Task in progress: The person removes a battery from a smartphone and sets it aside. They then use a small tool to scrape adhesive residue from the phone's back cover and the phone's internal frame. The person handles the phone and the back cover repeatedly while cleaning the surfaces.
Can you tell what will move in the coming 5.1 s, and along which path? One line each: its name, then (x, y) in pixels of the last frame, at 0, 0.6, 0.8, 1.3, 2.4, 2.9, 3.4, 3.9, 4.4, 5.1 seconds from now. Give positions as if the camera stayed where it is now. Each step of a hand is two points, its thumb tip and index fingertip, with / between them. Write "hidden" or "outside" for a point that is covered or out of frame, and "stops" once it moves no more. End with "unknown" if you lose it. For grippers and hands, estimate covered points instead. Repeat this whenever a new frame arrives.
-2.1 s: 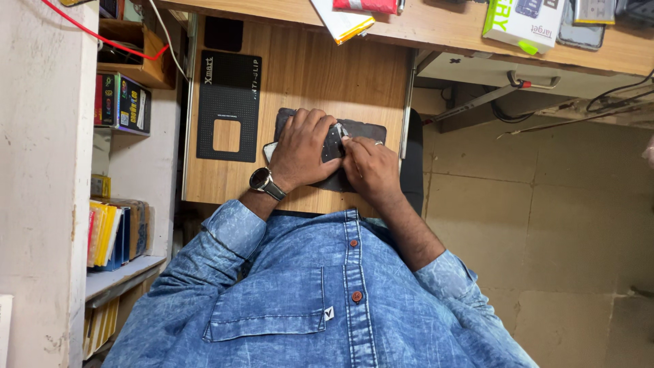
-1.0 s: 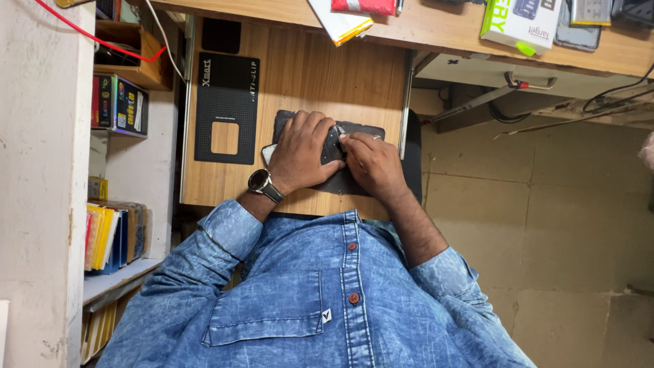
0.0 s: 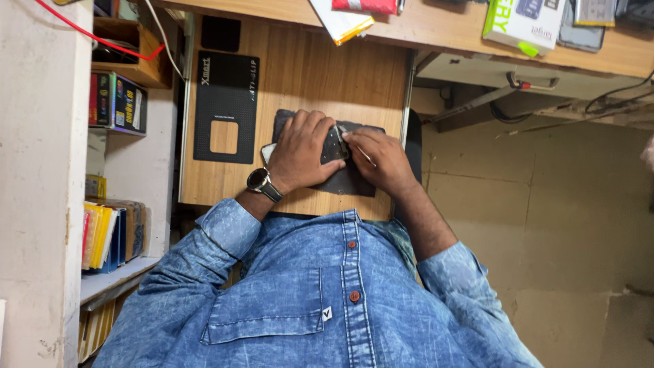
thin silver scraping tool: (360, 149) (364, 146) (367, 144) (366, 143) (345, 143) stops
left hand: (341, 165)/(331, 123) (340, 166)/(330, 122) (341, 166)/(330, 121) (341, 166)/(330, 122) (334, 159)/(331, 122) (334, 150)/(333, 123) (330, 158)/(331, 123) stops
right hand: (354, 150)/(347, 138) (354, 147)/(347, 136) (356, 146)/(350, 134) (356, 145)/(350, 135) (346, 161)/(341, 141) (342, 160)/(341, 142) (332, 157)/(338, 134) (342, 156)/(339, 137) stops

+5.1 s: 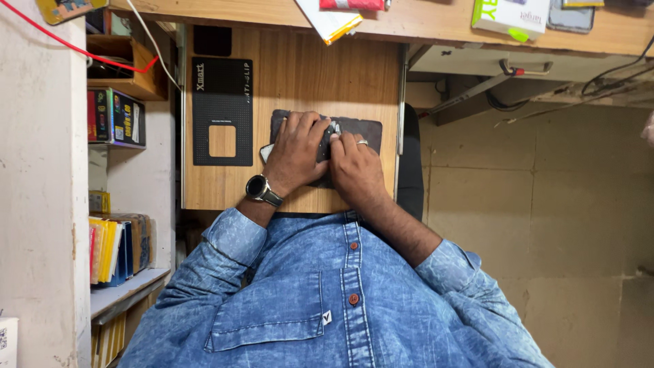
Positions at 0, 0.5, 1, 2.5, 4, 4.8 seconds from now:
thin silver scraping tool: (338, 138) (339, 139) (338, 138) (348, 157) (355, 149) (361, 170)
left hand: (329, 155)/(327, 119) (328, 155)/(327, 120) (332, 157)/(327, 121) (336, 161)/(324, 120) (338, 164)/(324, 121) (322, 182)/(336, 134)
right hand: (336, 155)/(335, 136) (335, 154)/(336, 140) (336, 157)/(339, 148) (342, 152)/(343, 146) (347, 146)/(347, 140) (352, 166)/(350, 155)

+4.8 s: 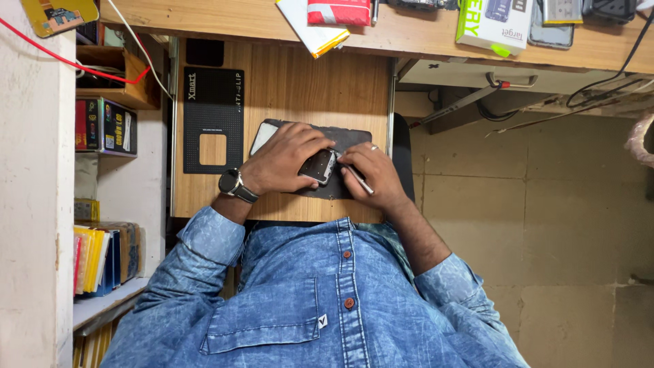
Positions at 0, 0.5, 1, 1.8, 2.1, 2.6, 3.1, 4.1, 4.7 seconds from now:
black and silver smartphone frame: (295, 156) (299, 149) (297, 152) (298, 151) (298, 134) (295, 115) (286, 114) (262, 104) (280, 117)
thin silver scraping tool: (355, 175) (351, 176) (355, 161) (332, 165) (330, 155) (330, 138) (347, 143) (345, 154) (343, 148)
left hand: (317, 187)/(330, 139) (301, 153)/(275, 111) unknown
right hand: (346, 171)/(344, 161) (343, 169)/(342, 162) (342, 160)/(343, 153) (315, 169)/(321, 150) (306, 164)/(321, 139) (307, 139)/(317, 121) (340, 134)/(334, 124) (332, 141)/(331, 136) (331, 139)/(331, 136)

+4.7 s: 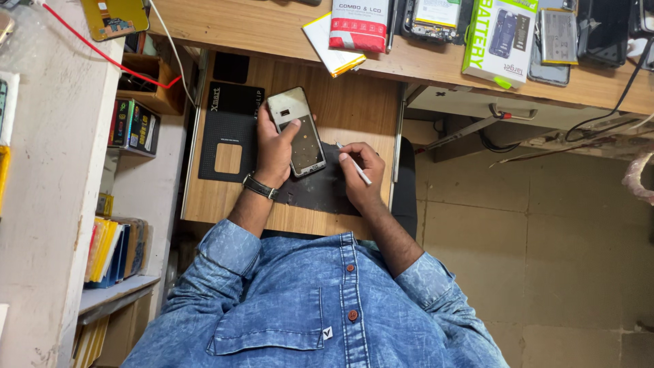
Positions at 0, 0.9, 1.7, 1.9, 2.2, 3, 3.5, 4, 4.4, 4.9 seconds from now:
black and silver smartphone frame: (296, 132) (311, 129) (311, 130) stops
thin silver scraping tool: (355, 165) (356, 149) (339, 187) (338, 187) (338, 186) (340, 183) (343, 183) (345, 179) (342, 177) (342, 174)
left hand: (298, 120)/(282, 96) (316, 111)/(290, 84) (313, 109)/(286, 93) (312, 109)/(285, 94) (312, 110)/(291, 91) (314, 110)/(295, 91) (313, 107)/(296, 89) (316, 110)/(300, 92) stops
right hand: (344, 155)/(344, 152) (349, 139)/(346, 136) (334, 182)/(336, 178) (333, 181)/(337, 179) (332, 182)/(335, 180) (334, 183)/(336, 177) (336, 180)/(341, 178) (336, 174)/(342, 173) (336, 174)/(340, 170) (335, 169)/(342, 169)

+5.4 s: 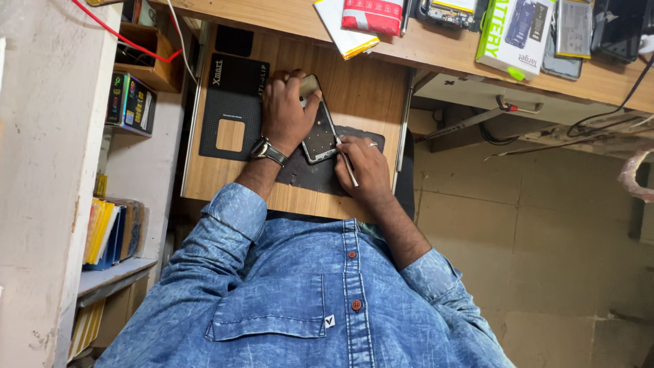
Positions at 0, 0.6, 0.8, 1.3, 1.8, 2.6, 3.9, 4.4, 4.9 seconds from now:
black and silver smartphone frame: (315, 120) (316, 124) (318, 122) (318, 122) (318, 123) (317, 125) (316, 124) (315, 125) (315, 135)
thin silver scraping tool: (346, 163) (348, 171) (349, 173) (349, 168) (350, 169) (347, 166) (340, 158) (337, 153) (341, 166)
left hand: (319, 94)/(303, 74) (319, 95)/(306, 80) (321, 94)/(306, 80) (321, 95)/(307, 81) (322, 95)/(309, 81) (320, 97)/(307, 83) (320, 97)/(307, 85) (320, 97)/(307, 84) (307, 89)/(306, 92)

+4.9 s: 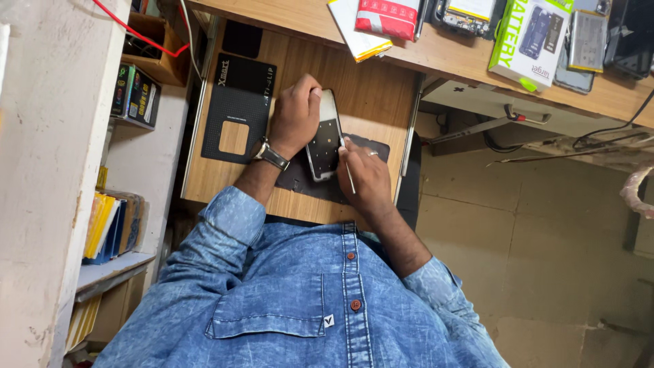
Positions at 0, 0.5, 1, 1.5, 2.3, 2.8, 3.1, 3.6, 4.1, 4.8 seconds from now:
left hand: (318, 88)/(316, 91) (327, 114)/(315, 104) stops
right hand: (342, 160)/(344, 153) (340, 171)/(342, 160) (342, 173)/(344, 160) (343, 174)/(344, 165) (345, 170)/(345, 159) (344, 168)/(345, 155) (342, 163)/(343, 154) stops

